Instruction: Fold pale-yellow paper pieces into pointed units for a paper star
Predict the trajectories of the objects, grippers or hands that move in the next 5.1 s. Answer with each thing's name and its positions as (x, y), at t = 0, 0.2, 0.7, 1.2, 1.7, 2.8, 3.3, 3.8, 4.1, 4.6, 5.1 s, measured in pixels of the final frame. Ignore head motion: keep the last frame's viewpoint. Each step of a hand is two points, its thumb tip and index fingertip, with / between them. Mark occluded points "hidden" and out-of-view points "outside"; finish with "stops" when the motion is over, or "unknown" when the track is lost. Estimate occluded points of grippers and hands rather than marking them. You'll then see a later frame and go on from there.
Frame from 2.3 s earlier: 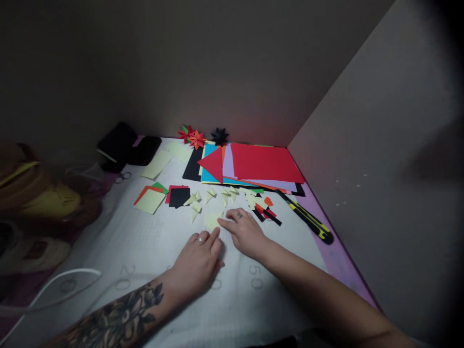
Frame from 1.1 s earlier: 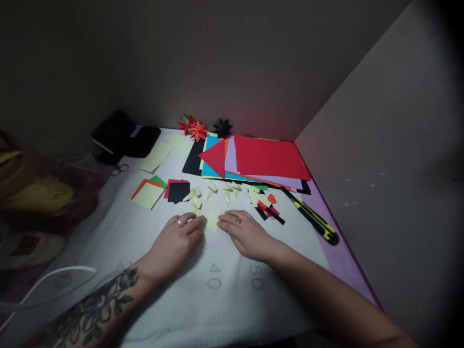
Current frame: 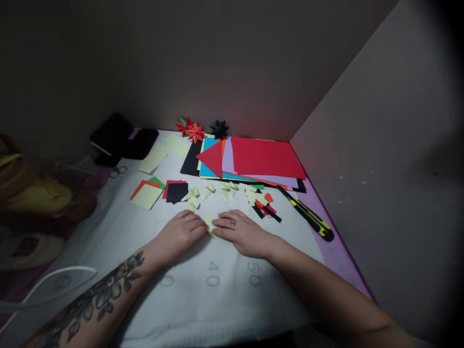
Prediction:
left hand: (203, 232)/(206, 234) (204, 233)/(207, 236) (207, 230)/(207, 233) (207, 226)/(205, 231) (206, 226)/(205, 230) (200, 230)/(204, 230) (203, 240)/(209, 234) (190, 243)/(202, 233) (188, 237)/(191, 235) (199, 231)/(198, 235) (207, 235)/(203, 229)
right hand: (228, 235)/(212, 234) (226, 236)/(212, 235) (227, 239)/(214, 242) (227, 238)/(213, 242) (227, 240)/(215, 244) (229, 244)/(216, 249) (227, 240)/(214, 241) (226, 242)/(211, 242) (227, 243)/(214, 245) (227, 238)/(214, 236) (221, 229)/(220, 224)

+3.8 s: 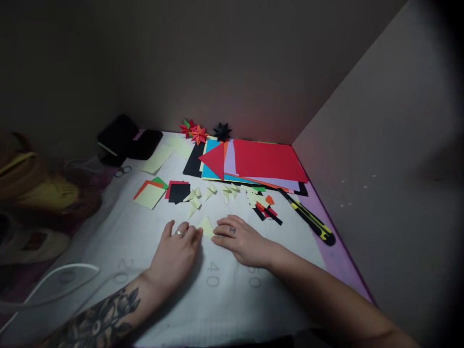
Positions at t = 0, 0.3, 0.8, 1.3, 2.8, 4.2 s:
left hand: (191, 242)/(203, 233) (189, 236)/(192, 235) (200, 231)/(199, 235) (208, 235)/(204, 229) (207, 228)/(202, 216) (211, 237)/(208, 239)
right hand: (226, 243)/(212, 242) (228, 244)/(214, 245) (228, 238)/(215, 237) (221, 229)/(221, 224) (224, 229)/(223, 229) (219, 230)/(220, 229)

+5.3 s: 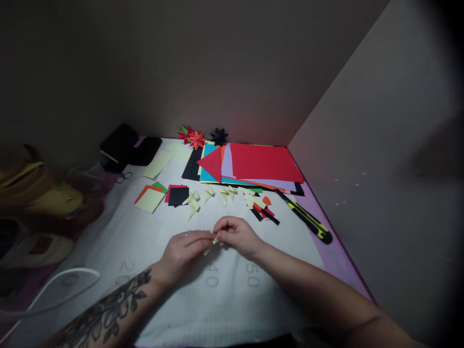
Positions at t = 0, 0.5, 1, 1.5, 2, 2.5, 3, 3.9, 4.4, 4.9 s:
small pale-yellow origami paper: (212, 243) (211, 246) (208, 250) (207, 244) (204, 236) (200, 237) (202, 230) (206, 239) stops
left hand: (206, 246)/(216, 247) (203, 245)/(213, 250) (199, 244)/(213, 251) (211, 248)/(212, 238) (208, 235)/(204, 236) (210, 238)/(205, 235) (206, 228)/(195, 223) (205, 232)/(206, 232) (211, 236)/(211, 233) unknown
right hand: (215, 235)/(216, 232) (214, 238)/(213, 233) (213, 239)/(212, 241) (214, 238)/(216, 242) (214, 239)/(214, 243) (215, 239)/(213, 247) (217, 232)/(219, 238) (217, 236)/(215, 238) (216, 233)/(218, 231) (216, 235)/(217, 227)

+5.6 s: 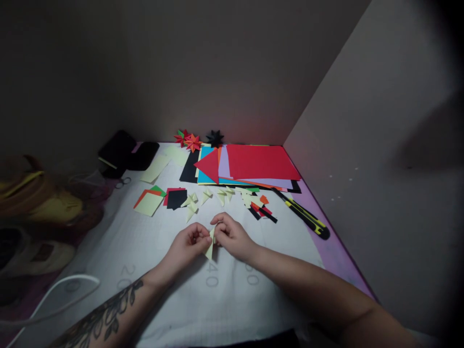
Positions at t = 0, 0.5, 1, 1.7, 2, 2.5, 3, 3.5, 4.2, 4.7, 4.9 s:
small pale-yellow origami paper: (210, 245) (206, 238) (207, 237) (206, 238) (208, 237) (205, 237) stops
left hand: (213, 237)/(207, 240) (211, 234)/(205, 232) (211, 234)/(205, 234) (213, 236)/(206, 233) (214, 237)/(209, 234) (212, 238)/(210, 236) (209, 244)/(203, 223) (202, 238)/(199, 223) (203, 243)/(204, 227) (206, 241)/(206, 223) (208, 241)/(207, 221)
right hand: (216, 233)/(213, 226) (214, 234)/(216, 222) (215, 235)/(216, 222) (214, 233)/(213, 222) (215, 234)/(214, 223) (213, 236)/(213, 224) (220, 239)/(215, 244) (218, 249)/(214, 239) (214, 244)/(208, 246) (214, 240)/(213, 244) (214, 237)/(217, 238)

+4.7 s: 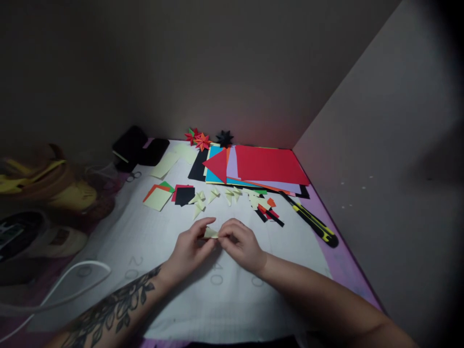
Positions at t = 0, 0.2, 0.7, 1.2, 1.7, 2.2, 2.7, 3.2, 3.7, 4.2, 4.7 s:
small pale-yellow origami paper: (211, 233) (211, 233) (208, 230) (215, 235) (215, 233) (217, 229) (218, 227) (219, 226) (218, 227) (215, 226) (214, 235)
left hand: (212, 238)/(213, 220) (215, 238)/(214, 219) (214, 231)/(211, 213) (214, 230)/(212, 216) (209, 230)/(211, 230) (210, 236)/(215, 227) (213, 234)/(214, 236) (214, 232)/(207, 234) (214, 233)/(212, 230) (217, 231)/(209, 221) (218, 235)/(212, 220)
right hand: (221, 237)/(220, 241) (221, 235)/(223, 235) (218, 235)/(221, 229) (223, 227)/(227, 223) (224, 232)/(215, 236) (226, 230)/(220, 230) (225, 231)/(220, 231) (221, 228)/(229, 227) (221, 227)/(228, 226) (219, 232)/(224, 227) (218, 235)/(224, 224)

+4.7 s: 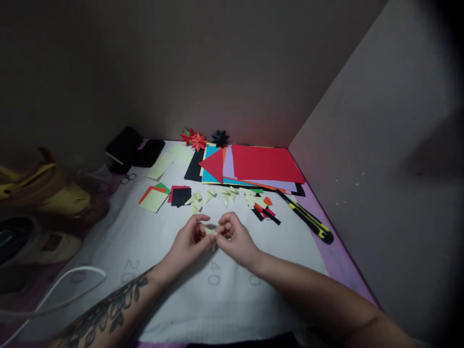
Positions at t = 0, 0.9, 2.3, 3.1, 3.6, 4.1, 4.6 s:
small pale-yellow origami paper: (212, 236) (206, 223) (213, 223) (213, 233) (215, 238) (216, 241) (215, 236)
left hand: (215, 236)/(210, 221) (205, 223)/(195, 216) (204, 225)/(203, 228) (209, 234)/(211, 232) (213, 236)/(215, 238) (214, 239)/(214, 243) (212, 234)/(212, 239)
right hand: (216, 236)/(221, 224) (222, 230)/(228, 216) (223, 217)/(220, 222) (215, 230)/(216, 229) (218, 233)/(218, 239) (218, 235)/(218, 240) (218, 231)/(217, 230)

